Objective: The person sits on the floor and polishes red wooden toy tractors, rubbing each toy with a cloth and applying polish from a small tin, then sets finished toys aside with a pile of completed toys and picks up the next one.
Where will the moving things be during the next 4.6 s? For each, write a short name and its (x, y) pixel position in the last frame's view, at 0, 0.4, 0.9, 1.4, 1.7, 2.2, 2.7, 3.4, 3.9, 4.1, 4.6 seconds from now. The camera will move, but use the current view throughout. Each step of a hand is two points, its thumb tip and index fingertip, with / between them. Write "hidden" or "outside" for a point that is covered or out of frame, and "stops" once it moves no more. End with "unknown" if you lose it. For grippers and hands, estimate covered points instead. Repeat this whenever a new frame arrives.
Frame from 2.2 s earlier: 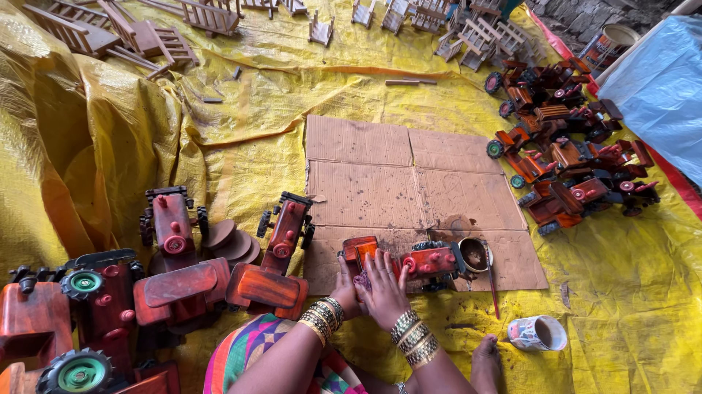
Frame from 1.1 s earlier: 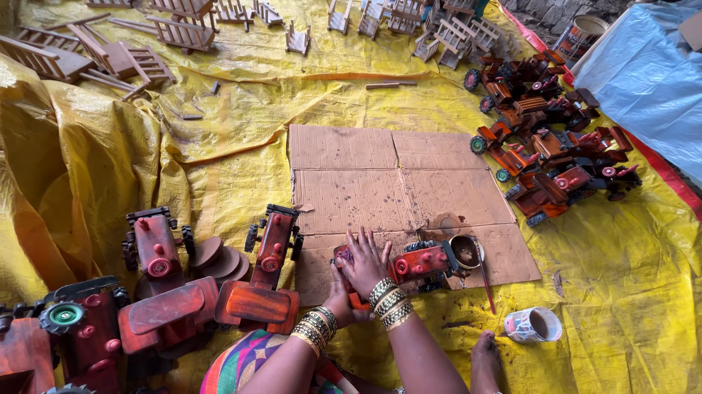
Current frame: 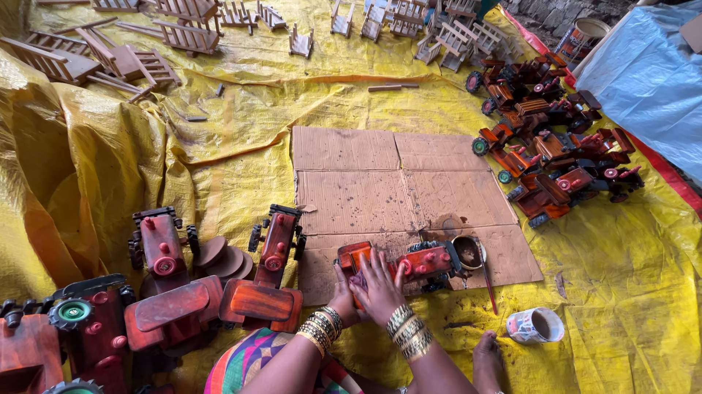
purple polishing cloth: (358, 281) (348, 251) (349, 254) (374, 275) (354, 247) (366, 275) (360, 261) (365, 256) (360, 237) (366, 256) (354, 237)
right hand: (354, 286)/(364, 252) (343, 253)/(360, 223) (347, 251)/(366, 225) (364, 283)/(384, 247) (346, 247)/(368, 218) (357, 284)/(374, 245) (351, 267)/(367, 233) (357, 259)/(373, 227) (352, 237)/(369, 210) (359, 261)/(378, 231) (347, 238)/(365, 213)

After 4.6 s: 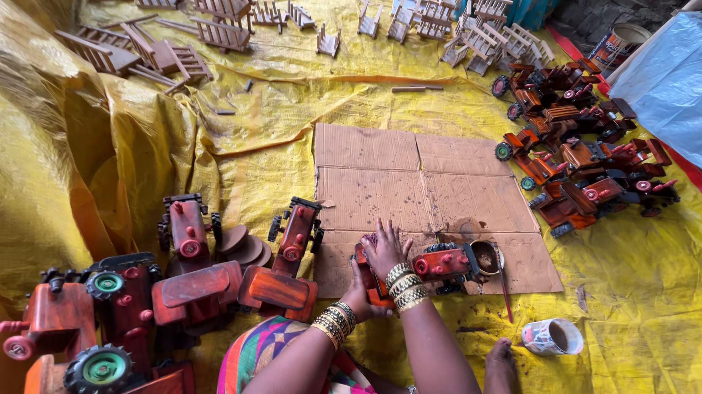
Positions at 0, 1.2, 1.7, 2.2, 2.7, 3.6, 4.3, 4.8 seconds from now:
purple polishing cloth: (369, 241) (373, 269) (376, 271) (369, 243) (373, 262) (367, 236) (391, 275) (454, 270)
left hand: (393, 314)/(346, 257) (392, 316)/(350, 262) (392, 312)/(349, 259) (393, 316)/(348, 259) (395, 315)/(350, 259) (393, 307)/(347, 254) (397, 296)/(352, 246) (403, 349)/(385, 336)
right hand: (362, 241)/(381, 218) (367, 270)/(389, 241) (369, 275)/(389, 244) (361, 245)/(381, 215) (364, 265)/(382, 234) (361, 234)/(379, 210) (385, 287)/(403, 251) (445, 269)/(458, 253)

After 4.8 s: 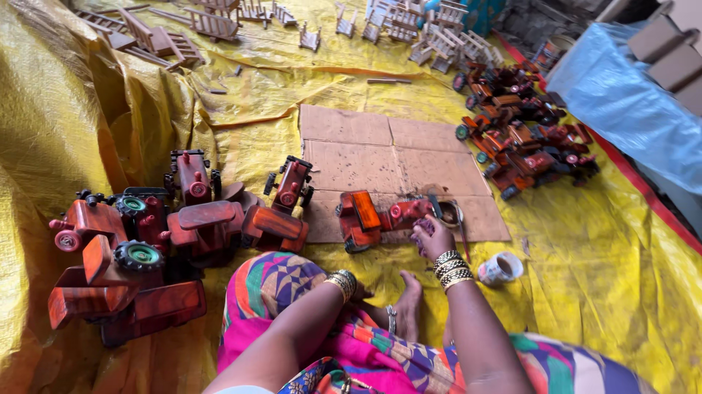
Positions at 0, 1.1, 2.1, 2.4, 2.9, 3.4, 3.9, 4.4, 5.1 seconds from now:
purple polishing cloth: (422, 228) (395, 262) hidden hidden hidden hidden (382, 251) hidden hidden
left hand: (380, 298)/(363, 292) (372, 274)/(354, 281) (339, 226)/(344, 233) (341, 226)/(340, 228) (348, 221)/(346, 220) (344, 217)/(349, 229) (354, 231)/(348, 232) (352, 233)/(344, 238) (343, 230)/(342, 228)
right hand: (414, 226)/(426, 213) (390, 247)/(395, 248) (346, 267)/(352, 251) (353, 266)/(357, 251) (354, 262)/(356, 247) (354, 264)/(357, 252) (382, 237)/(387, 231) (361, 229)/(357, 218) (362, 234)/(354, 212)

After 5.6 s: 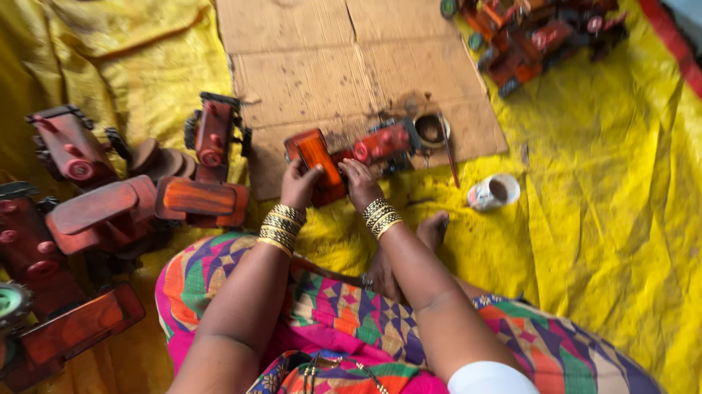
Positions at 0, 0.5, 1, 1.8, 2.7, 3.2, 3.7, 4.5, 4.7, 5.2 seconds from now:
red wooden toy tractor: (348, 156) (349, 159) (364, 168) (370, 171) (366, 166) (364, 164) (374, 161) (369, 163) stops
purple polishing cloth: hidden hidden (325, 156) (309, 170) (334, 143) (326, 140) (307, 157) (322, 139) (303, 155) (319, 149)
left hand: (319, 166)/(317, 156) (329, 164)/(325, 158) (351, 197)/(347, 182) (352, 193)/(350, 182) (354, 188)/(352, 178) (352, 185)/(349, 177) (352, 188)/(350, 179) (354, 185)/(352, 176) (352, 189)/(350, 179) (357, 187)/(355, 178)
right hand: (350, 175)/(337, 159) (355, 186)/(339, 170) (331, 145)/(326, 130) (313, 164)/(306, 163) (345, 150)/(336, 148) (336, 146)/(325, 148) (319, 156)/(308, 158) (327, 150)/(323, 154) (315, 164)/(313, 165) (330, 149)/(325, 152)

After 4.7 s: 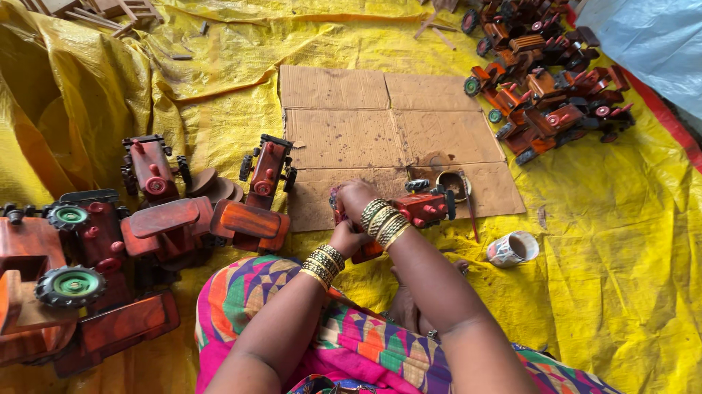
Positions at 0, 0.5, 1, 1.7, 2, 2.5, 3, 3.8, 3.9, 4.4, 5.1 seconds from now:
purple polishing cloth: (336, 200) (351, 196) (349, 203) (351, 204) (382, 182) (376, 194) (367, 199) (412, 212) (414, 210) (429, 239) (424, 245)
left hand: (377, 236)/(375, 226) (382, 234)/(381, 226) (382, 233)/(380, 226) (383, 234)/(381, 226) (385, 235)/(382, 228) (385, 234)/(382, 227) (382, 242)/(380, 233) (374, 241)/(371, 233) (374, 239)/(371, 231) (370, 230)/(363, 221) (367, 224)/(357, 216)
right hand: (345, 209)/(343, 210) (361, 197)/(356, 199) (357, 199)/(355, 204) (364, 200)/(359, 202) (385, 178)/(381, 185) (379, 188)/(372, 189) (368, 195)/(362, 193) (418, 215)/(414, 204) (420, 211)/(419, 203) (439, 226)/(433, 222) (447, 235)/(442, 221)

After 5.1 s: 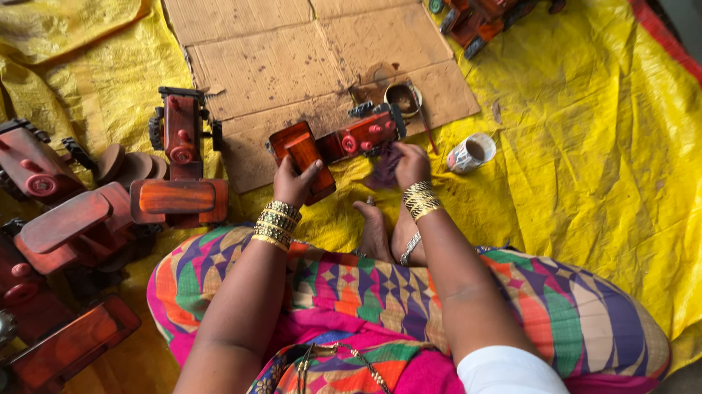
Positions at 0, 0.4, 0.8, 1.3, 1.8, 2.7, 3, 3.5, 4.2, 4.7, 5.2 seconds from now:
red wooden toy tractor: (333, 147) (334, 148) (335, 149) (335, 148) (334, 150) (336, 148) (335, 149) (337, 150) (326, 148) (316, 165) (321, 173)
purple polishing cloth: (384, 169) (370, 162) (377, 160) (377, 171) (377, 166) (367, 169) (373, 166) (368, 172) (371, 164) (404, 135) (351, 156)
left hand: (319, 163)/(307, 156) (320, 167)/(307, 157) (320, 170)/(310, 158) (319, 165)/(308, 155) (321, 168)/(310, 157) (322, 167)/(309, 157) (320, 166)/(307, 158) (324, 169)/(313, 159) (302, 155)/(306, 157) (268, 154)/(275, 161) (276, 154)/(286, 159)
right hand: (405, 153)/(397, 139) (376, 156)/(377, 138) (390, 134)/(387, 115) (394, 157)/(390, 143) (385, 131)/(382, 121) (370, 154)/(376, 147) (380, 150)/(383, 142) (376, 153)/(379, 143) (378, 148)/(386, 139) (411, 137)/(416, 124) (363, 163)/(354, 149)

